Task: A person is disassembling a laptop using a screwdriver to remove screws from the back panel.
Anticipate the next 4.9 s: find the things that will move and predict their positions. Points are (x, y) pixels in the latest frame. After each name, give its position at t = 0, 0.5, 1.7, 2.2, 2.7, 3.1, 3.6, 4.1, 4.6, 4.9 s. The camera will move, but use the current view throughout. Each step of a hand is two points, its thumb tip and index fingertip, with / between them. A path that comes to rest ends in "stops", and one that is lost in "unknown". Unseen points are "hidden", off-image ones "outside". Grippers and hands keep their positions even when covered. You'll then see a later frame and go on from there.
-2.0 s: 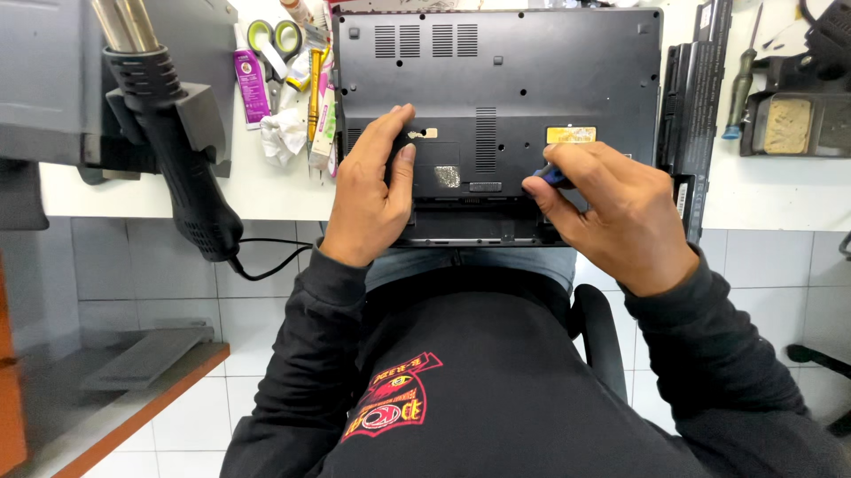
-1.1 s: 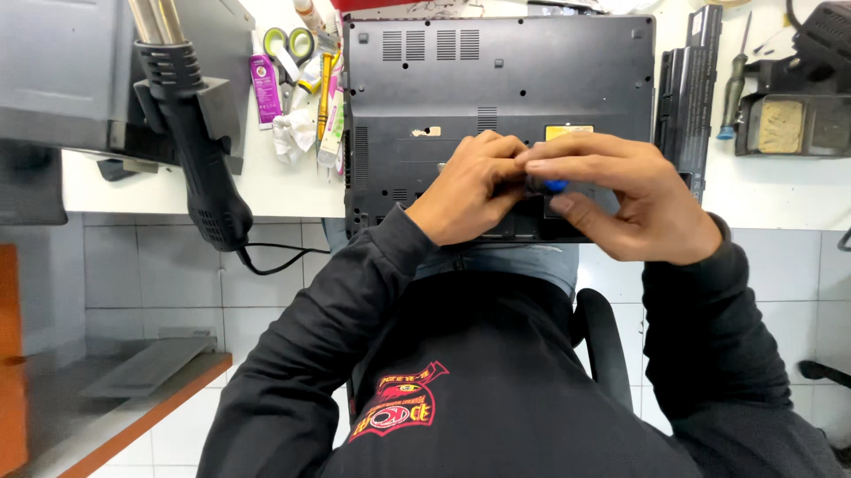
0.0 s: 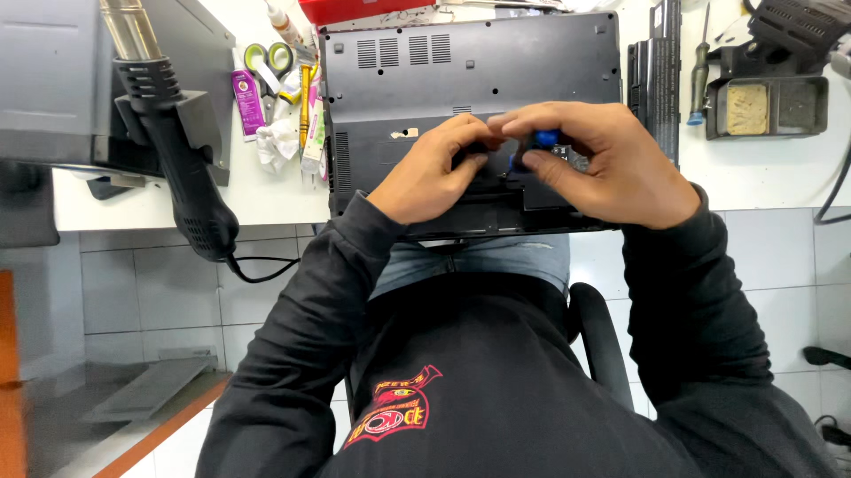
blue and black screwdriver: (532, 147) (526, 150) (523, 137) (526, 137) (542, 141) (546, 139) (520, 139) (541, 137) (538, 139) (570, 123)
left hand: (479, 158)/(510, 137) (501, 168)/(514, 154) (512, 174)/(507, 173) (511, 171)/(502, 174) (512, 180)/(510, 180) (511, 175)/(517, 177) (508, 174)/(500, 174) (509, 186)/(509, 159) (482, 160)/(500, 145) (478, 161)/(498, 153)
right hand: (522, 159)/(497, 132) (537, 148)/(507, 128) (508, 154)/(503, 115) (510, 152)/(512, 103) (513, 151)/(516, 109) (511, 152)/(522, 99) (498, 162)/(510, 98) (515, 151)/(526, 84) (508, 164)/(518, 100) (542, 140)/(573, 65)

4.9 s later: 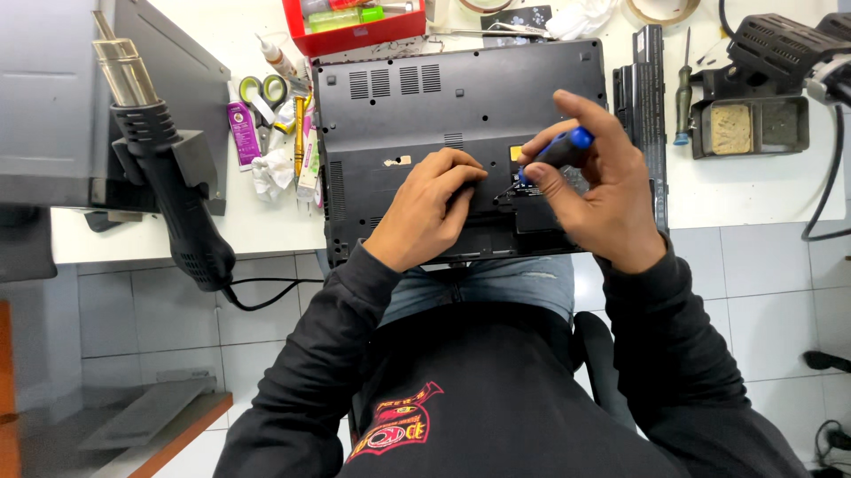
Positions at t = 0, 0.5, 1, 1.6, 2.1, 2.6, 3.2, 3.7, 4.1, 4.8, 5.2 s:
blue and black screwdriver: (555, 155) (574, 134) (483, 154) (374, 173) (335, 207) (332, 210) (336, 208) (333, 205) (324, 212) (344, 205) (340, 211)
left hand: (469, 188)/(487, 180) (479, 188)/(478, 191) (374, 173)/(386, 150) (320, 183)/(330, 155) (257, 196)/(272, 155) (275, 202)/(288, 168) (287, 202)/(298, 173) (343, 222)/(347, 202) (356, 221)/(351, 220) (352, 221)/(352, 206) (321, 209)/(335, 187)
right hand: (528, 171)/(555, 102) (555, 132)/(601, 65) (466, 156)/(490, 86) (360, 191)/(353, 125) (321, 230)/(303, 182) (328, 220)/(295, 192) (331, 226)/(303, 186) (339, 211)/(297, 182) (313, 233)/(290, 187) (334, 221)/(299, 177) (331, 240)/(304, 203)

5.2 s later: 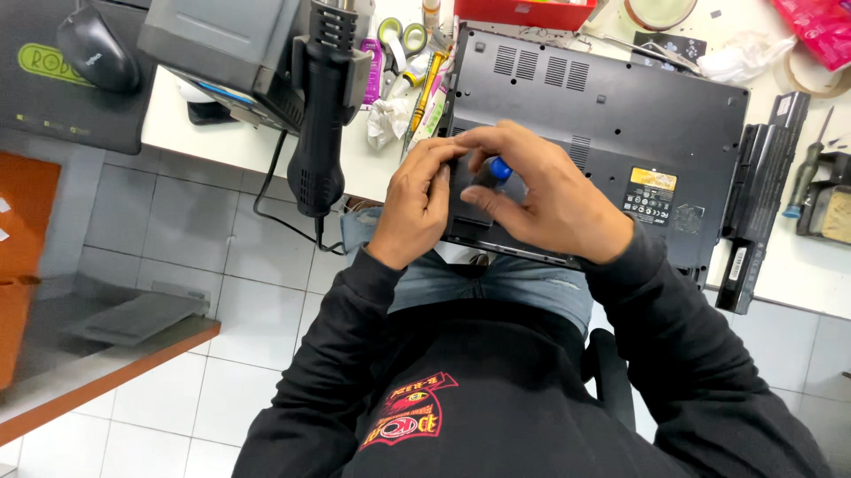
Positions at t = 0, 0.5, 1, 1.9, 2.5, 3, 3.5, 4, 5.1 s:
blue and black screwdriver: (492, 173) (495, 173) (499, 163) (491, 169) (485, 185) (509, 161) (542, 146) (536, 146) (489, 179)
left hand: (445, 166)/(465, 148) (448, 170)/(432, 139) (454, 161)/(436, 148) (446, 183)/(435, 153) (442, 193)/(433, 161) (454, 224)/(428, 169) (451, 229)/(428, 169) (447, 233)/(428, 177) (456, 238)/(425, 182)
right hand: (468, 198)/(461, 153) (479, 188)/(463, 123) (483, 185)/(465, 113) (476, 192)/(473, 140) (479, 200)/(455, 152) (500, 182)/(486, 138) (526, 163)/(545, 113) (525, 162)/(538, 110) (478, 191)/(468, 151)

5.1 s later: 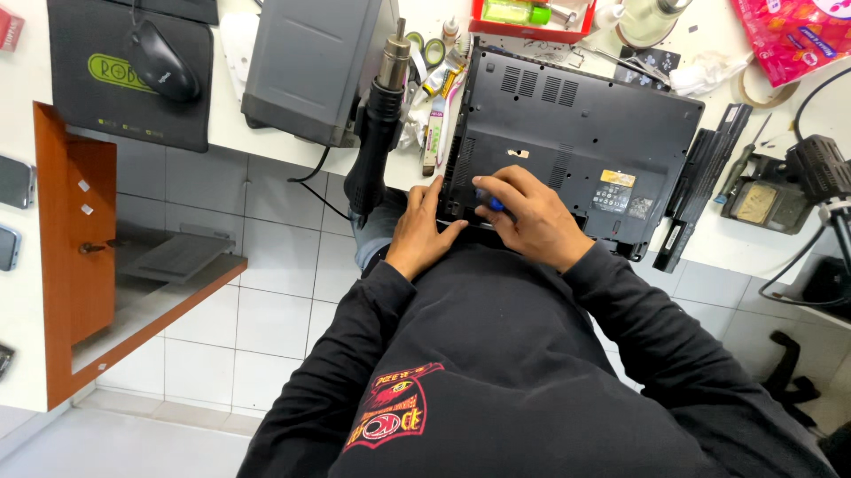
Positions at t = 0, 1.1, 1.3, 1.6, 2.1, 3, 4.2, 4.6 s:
blue and black screwdriver: (491, 202) (489, 197) (484, 200) (493, 186) (489, 194) (460, 204) (456, 218) (451, 222)
right hand: (483, 208)/(477, 184) (477, 205)/(468, 174) (476, 207)/(465, 176) (476, 198)/(476, 163) (483, 200)/(479, 171) (450, 209)/(449, 182) (454, 220)/(440, 210) (450, 227)/(434, 211)

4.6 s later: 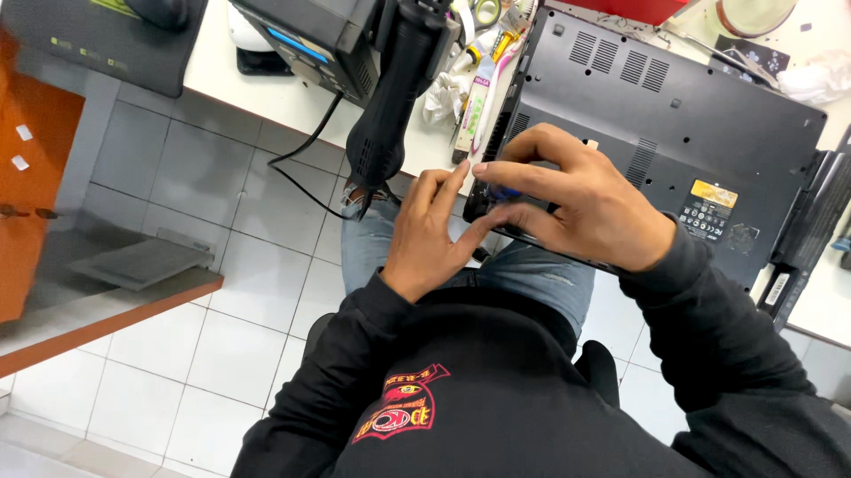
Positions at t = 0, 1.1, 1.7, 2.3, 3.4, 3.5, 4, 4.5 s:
blue and black screwdriver: (499, 194) (503, 180) (503, 179) (507, 180) (479, 197) (479, 196) (485, 186) (488, 189)
left hand: (501, 223)/(467, 157) (486, 190)/(498, 187) (486, 190)/(489, 192) (502, 198)/(506, 138) (505, 186)/(507, 178) (503, 185)/(492, 192) (498, 187)/(498, 186) (501, 191)/(506, 189)
right hand: (494, 205)/(476, 169) (488, 191)/(476, 155) (489, 190)/(477, 164) (510, 192)/(479, 169) (483, 170)/(539, 179) (484, 161)/(544, 183) (498, 176)/(517, 183) (507, 202)/(490, 186)

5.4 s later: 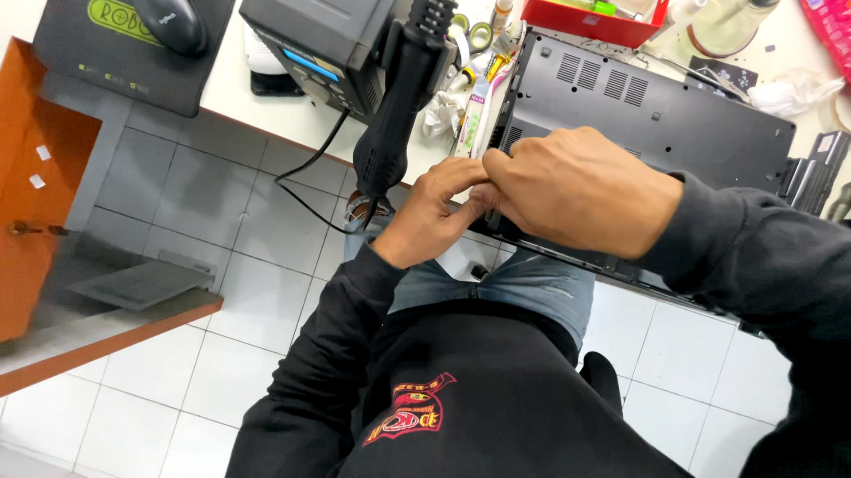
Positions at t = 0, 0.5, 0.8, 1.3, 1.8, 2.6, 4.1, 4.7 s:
blue and black screwdriver: (488, 194) (492, 201) (489, 211) (487, 190) (488, 197) (488, 201) (497, 190) (474, 197)
left hand: (493, 197)/(502, 183) (484, 198)/(500, 179) (474, 192)/(493, 176) (477, 187)/(494, 174) (475, 185)/(492, 168) (476, 188)/(491, 174) (464, 198)/(486, 178) (462, 196)/(480, 178)
right hand: (483, 190)/(519, 181) (481, 200)/(516, 177) (524, 200)/(495, 214) (495, 208)/(520, 178) (494, 215)/(500, 185) (536, 194)/(495, 196) (502, 199)/(526, 190) (486, 216)/(485, 188)

